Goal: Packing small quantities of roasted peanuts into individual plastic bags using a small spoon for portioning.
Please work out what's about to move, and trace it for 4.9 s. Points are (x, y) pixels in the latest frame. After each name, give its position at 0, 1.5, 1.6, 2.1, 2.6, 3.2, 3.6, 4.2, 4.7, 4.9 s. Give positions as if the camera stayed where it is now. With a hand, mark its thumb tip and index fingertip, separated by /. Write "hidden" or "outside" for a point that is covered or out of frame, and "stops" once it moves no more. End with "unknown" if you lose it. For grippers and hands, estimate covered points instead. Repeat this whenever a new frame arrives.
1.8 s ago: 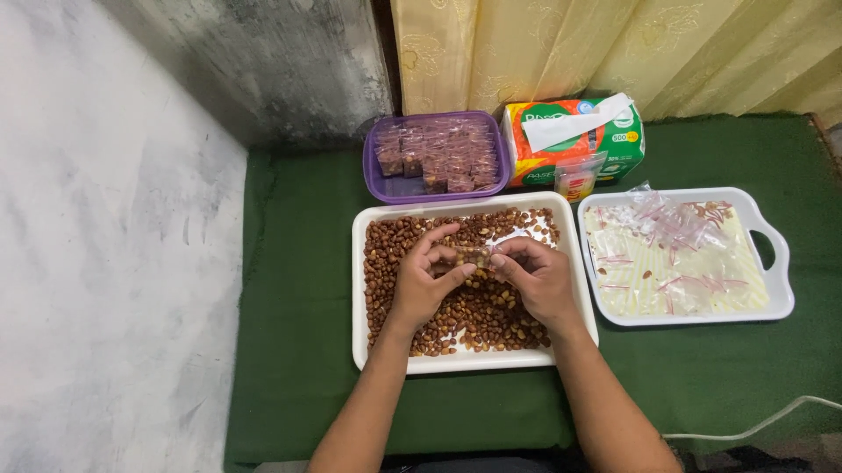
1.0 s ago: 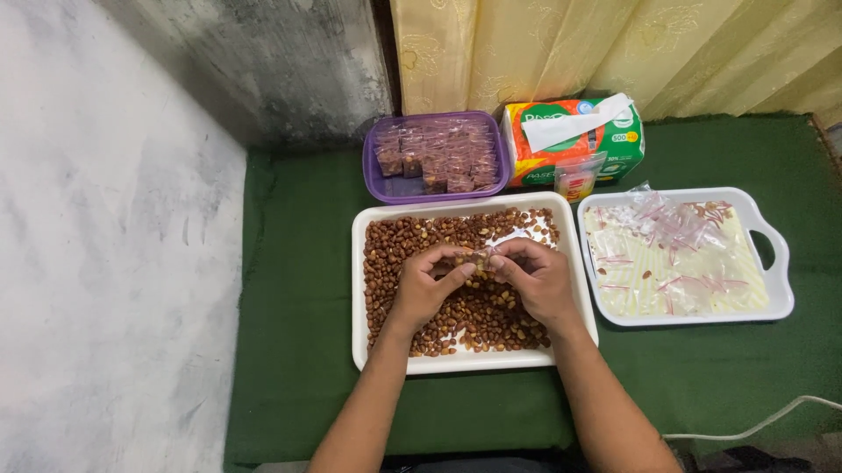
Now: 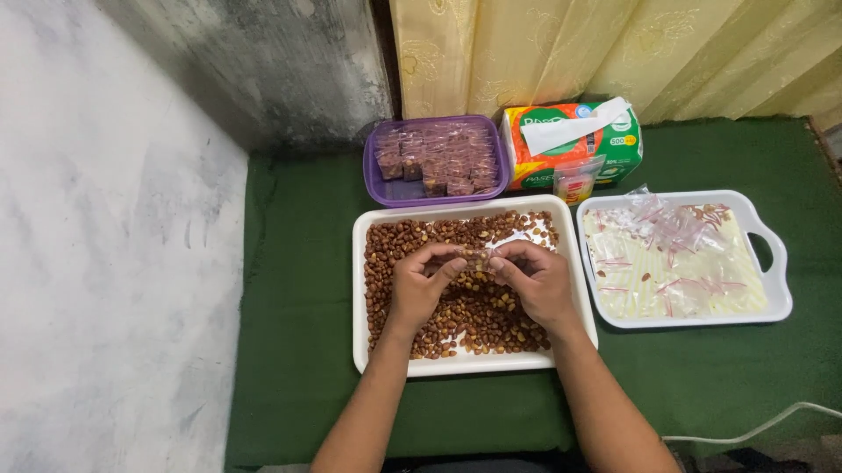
small clear bag of peanuts: (476, 265) (430, 178) (432, 179) (431, 179) (431, 180) (445, 186) stops
small clear zip bag with red strip: hidden hidden hidden hidden hidden hidden (618, 268) (621, 271) (623, 258) (618, 248)
left hand: (465, 260)/(461, 250) (438, 244)/(446, 240) (439, 245)/(445, 240) (437, 244)/(445, 241) (439, 245)/(445, 242) (447, 247)/(450, 242) (452, 246)/(455, 242) (458, 246)/(462, 241) (461, 249)/(463, 242) (467, 251)/(466, 240)
right hand: (495, 260)/(495, 257) (435, 186)/(439, 181) (439, 181)/(438, 178) (438, 181)/(438, 180) (439, 186)/(442, 185) (556, 171)/(562, 163) (642, 269)/(647, 255) (627, 275)/(627, 256) (644, 258)/(643, 252) (639, 247)/(640, 241)

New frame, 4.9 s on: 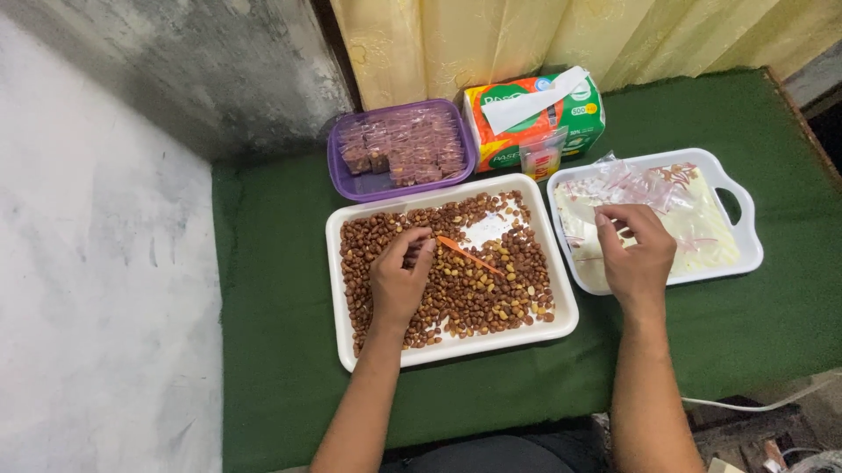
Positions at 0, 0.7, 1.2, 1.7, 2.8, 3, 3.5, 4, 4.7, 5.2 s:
small clear zip bag with red strip: (579, 221) (465, 261) (461, 258) (462, 259) (463, 261) (462, 263) (462, 262) (428, 249) stops
left hand: (430, 240)/(428, 229) (480, 277)/(471, 238) (471, 267)/(460, 238) (476, 269)/(469, 244) (476, 274)/(471, 239) (468, 273)/(470, 245) (472, 272)/(469, 243) (444, 254)/(428, 225) stops
right hand: (599, 217)/(599, 211) (479, 257)/(474, 254) (481, 256)/(477, 246) (466, 267)/(467, 261) (472, 266)/(471, 265) (471, 266)/(469, 265) (477, 260)/(468, 260) (473, 262)/(476, 254) (491, 260)/(493, 256) (489, 262)/(496, 258)

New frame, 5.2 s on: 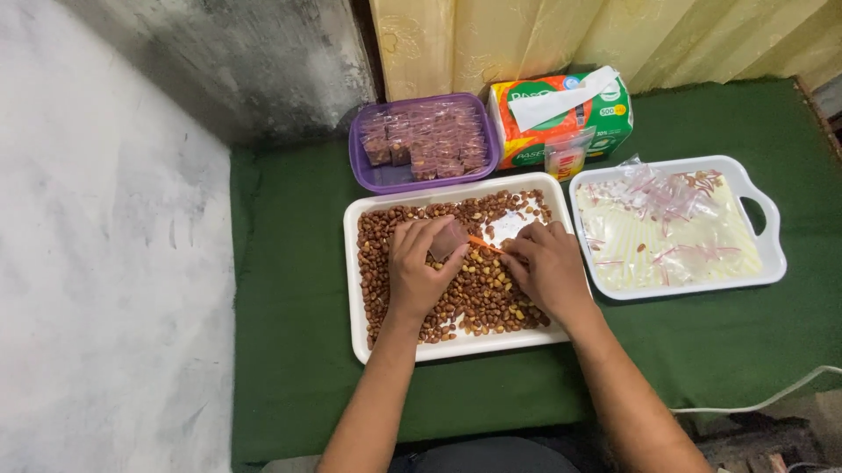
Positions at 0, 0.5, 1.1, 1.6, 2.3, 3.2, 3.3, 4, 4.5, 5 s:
small clear zip bag with red strip: (447, 240) (455, 244) (461, 251) (465, 256) (466, 258) (465, 258) (465, 258) (466, 258) (467, 258) (463, 253)
small orange plastic spoon: (495, 250) (575, 246) (538, 261) (535, 257) (512, 253) (510, 253) (511, 252) (515, 251) (512, 248) (518, 254)
left hand: (466, 245)/(451, 216) (472, 249)/(461, 220) (477, 258)/(467, 230) (480, 265)/(472, 237) (484, 267)/(475, 236) (483, 266)/(476, 236) (486, 268)/(477, 235) (484, 265)/(476, 234) (484, 266)/(475, 235) (481, 269)/(461, 222)
right hand: (504, 258)/(512, 255) (587, 259)/(584, 254) (549, 260)/(540, 261) (547, 255)/(542, 255) (520, 257)/(520, 254) (528, 256)/(519, 253) (532, 258)/(521, 253) (533, 255)/(523, 253) (530, 254)/(521, 248) (534, 260)/(526, 255)

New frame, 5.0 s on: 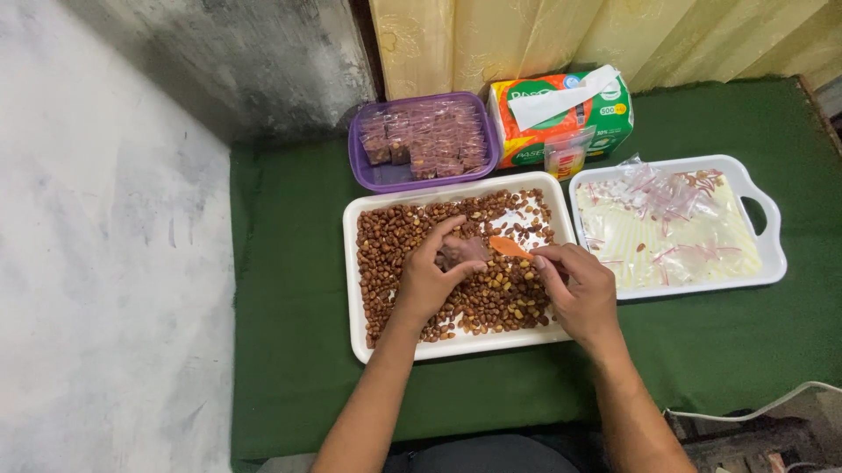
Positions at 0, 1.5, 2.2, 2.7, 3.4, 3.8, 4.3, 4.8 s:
small clear zip bag with red strip: (464, 251) (453, 241) (453, 244) (450, 248) (450, 247) (447, 245) (449, 246) (457, 254)
small orange plastic spoon: (521, 252) (542, 234) (526, 249) (522, 249) (507, 252) (497, 256) (509, 250) (494, 244)
left hand: (483, 267)/(463, 220) (463, 247)/(445, 213) (474, 259)/(458, 223) (474, 260)/(457, 223) (473, 257)/(455, 220) (469, 250)/(451, 217) (470, 252)/(453, 219) (479, 259)/(464, 225)
right hand: (537, 258)/(528, 254) (557, 242)/(550, 234) (534, 254)/(525, 248) (541, 253)/(529, 246) (523, 254)/(513, 249) (510, 260)/(498, 256) (528, 256)/(515, 249) (506, 249)/(497, 242)

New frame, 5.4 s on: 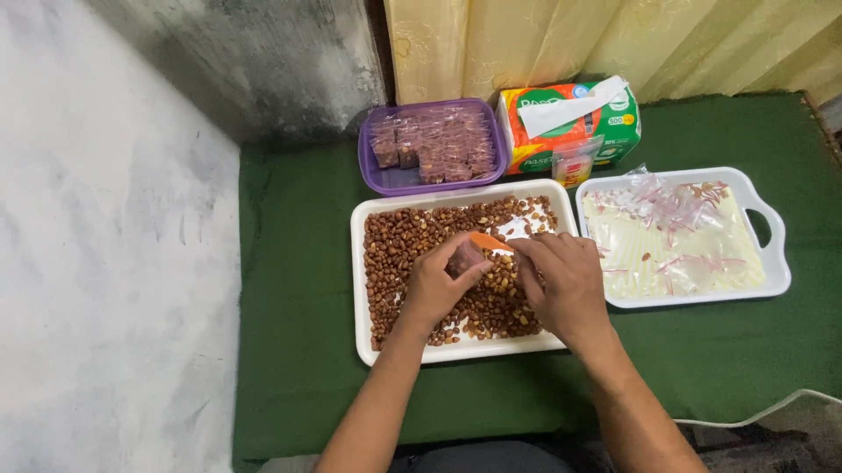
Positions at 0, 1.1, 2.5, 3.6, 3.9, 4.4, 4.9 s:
small clear zip bag with red strip: (464, 259) (453, 236) (456, 247) (462, 260) (465, 258) (460, 257) (458, 254)
small orange plastic spoon: (501, 246) (531, 245) (512, 260) (499, 254) (495, 255) (499, 253) (508, 249)
left hand: (488, 268)/(475, 235) (457, 241)/(451, 222) (477, 254)/(460, 219) (481, 267)/(470, 236) (484, 265)/(470, 233) (483, 265)/(467, 234) (478, 263)/(461, 230)
right hand: (517, 251)/(508, 244) (543, 254)/(540, 247) (520, 267)/(517, 257) (508, 261)/(504, 251) (504, 262)/(499, 252) (512, 262)/(509, 253) (519, 254)/(518, 249)

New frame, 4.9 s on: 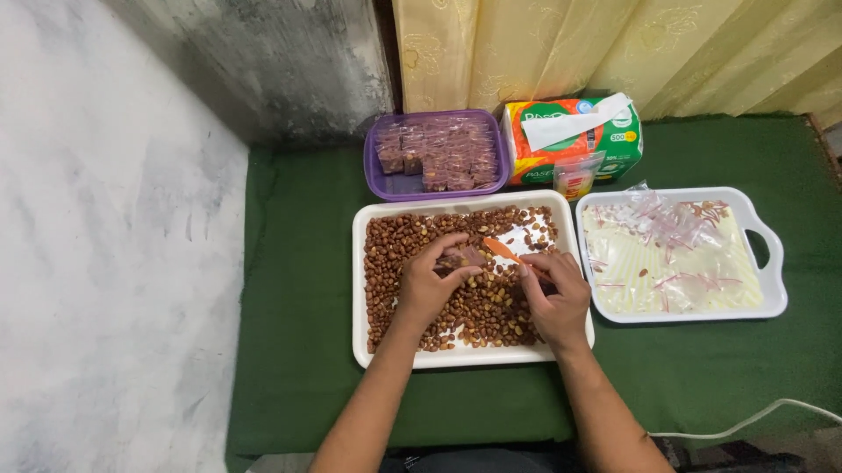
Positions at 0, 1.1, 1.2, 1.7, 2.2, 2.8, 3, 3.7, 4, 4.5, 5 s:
small clear zip bag with red strip: (460, 259) (449, 241) (448, 240) (445, 241) (448, 247) (446, 259) (446, 260) (452, 262) (458, 263) (454, 264) (451, 263)
small orange plastic spoon: (510, 256) (515, 246) (514, 251) (522, 247) (522, 249) (518, 266) (519, 270) (509, 268) (506, 274) stops
left hand: (480, 269)/(465, 236) (459, 240)/(454, 222) (458, 238)/(451, 221) (457, 241)/(449, 224) (456, 245)/(452, 223) (451, 258)/(447, 233) (451, 260)/(447, 235) (461, 263)/(454, 237) (476, 271)/(464, 236) (475, 269)/(458, 237) (473, 267)/(455, 236)
right hand: (521, 262)/(520, 257) (525, 251)/(524, 250) (523, 259)/(523, 256) (533, 256)/(532, 251) (533, 256)/(531, 251) (527, 274)/(526, 268) (530, 278)/(530, 273) (516, 273)/(514, 269) (516, 280)/(512, 276) stops

